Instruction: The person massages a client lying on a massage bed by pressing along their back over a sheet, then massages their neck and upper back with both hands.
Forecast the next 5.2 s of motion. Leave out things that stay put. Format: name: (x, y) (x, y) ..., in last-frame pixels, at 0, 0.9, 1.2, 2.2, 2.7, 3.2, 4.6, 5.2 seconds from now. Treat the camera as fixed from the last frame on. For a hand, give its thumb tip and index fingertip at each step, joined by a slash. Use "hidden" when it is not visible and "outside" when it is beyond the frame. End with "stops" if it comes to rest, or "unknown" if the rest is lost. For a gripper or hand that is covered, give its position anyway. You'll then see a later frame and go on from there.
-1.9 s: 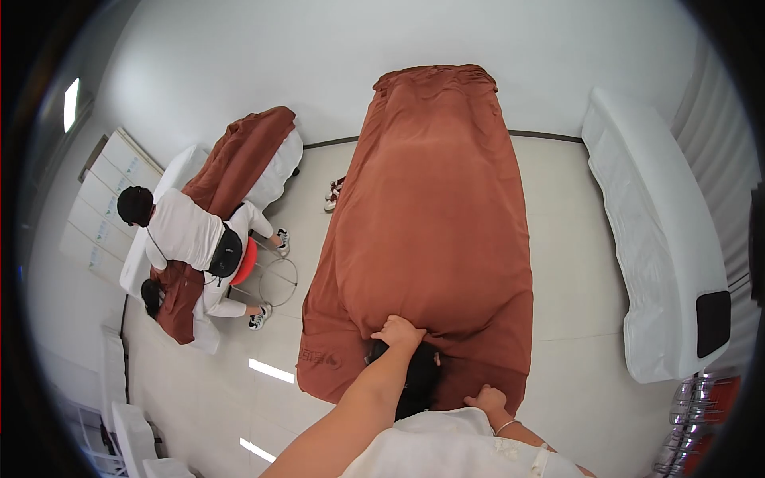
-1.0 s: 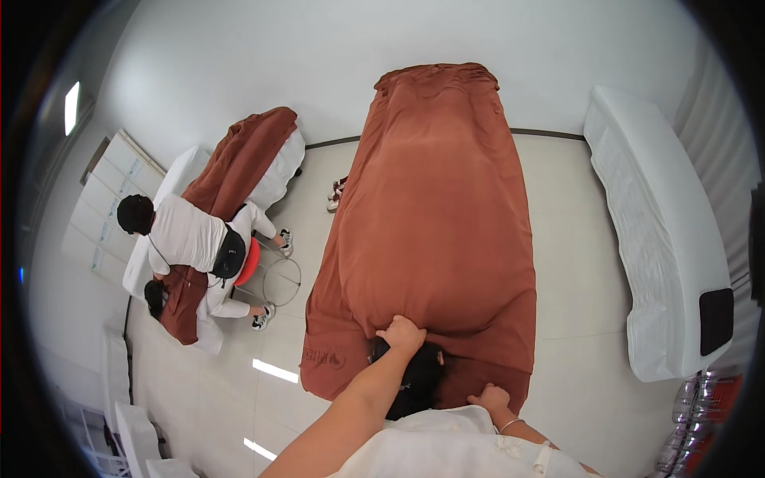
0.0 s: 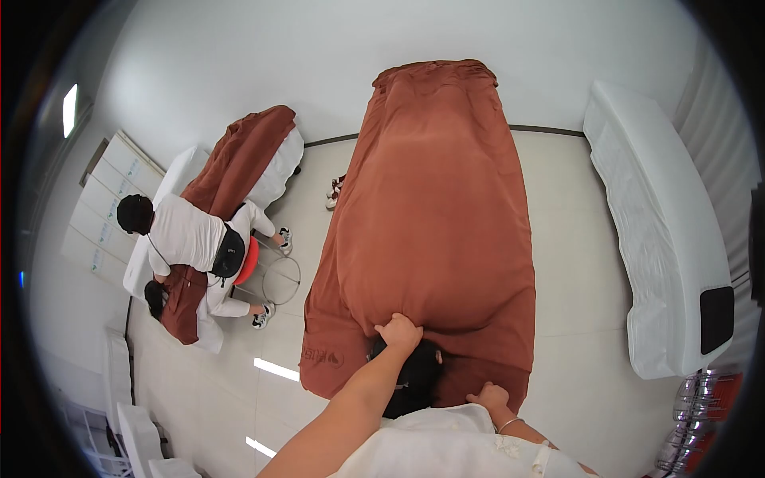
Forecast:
left hand: (423, 329)/(395, 319) (423, 329)/(394, 320) (423, 327)/(393, 318) (424, 329)/(395, 320) (421, 327)/(394, 319) (386, 322)/(390, 290) stops
right hand: (468, 397)/(487, 390) (468, 398)/(487, 391) (470, 396)/(489, 389) (469, 397)/(487, 392) (471, 396)/(488, 391) (434, 322)/(424, 296) (427, 315)/(416, 292) (431, 323)/(417, 293)

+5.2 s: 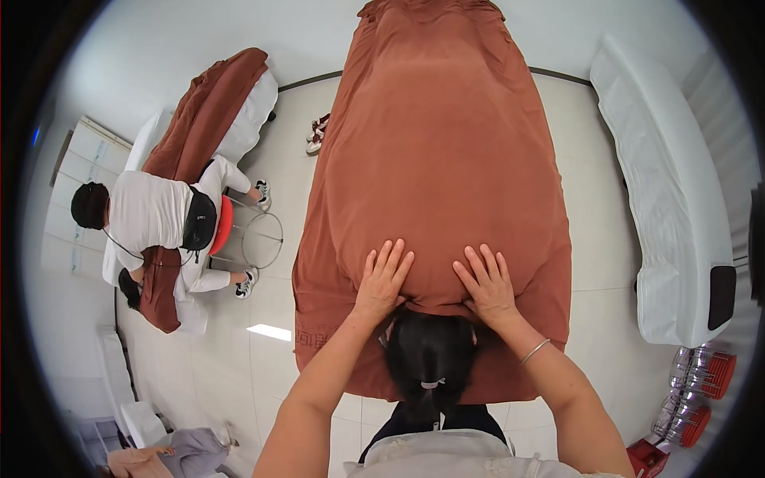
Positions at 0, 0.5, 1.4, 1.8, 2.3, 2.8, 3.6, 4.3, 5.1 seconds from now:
left hand: (402, 296)/(412, 252) (402, 296)/(414, 254) (471, 275)/(473, 246) (472, 277)/(471, 249) (463, 276)/(465, 231) (464, 286)/(469, 235) (462, 280)/(467, 243) (458, 282)/(464, 246) (470, 274)/(470, 241)
right hand: (466, 298)/(454, 263) (468, 296)/(458, 264) (475, 297)/(480, 261) (471, 286)/(481, 257) (473, 291)/(474, 243) (474, 289)/(479, 246) (470, 291)/(474, 259) stops

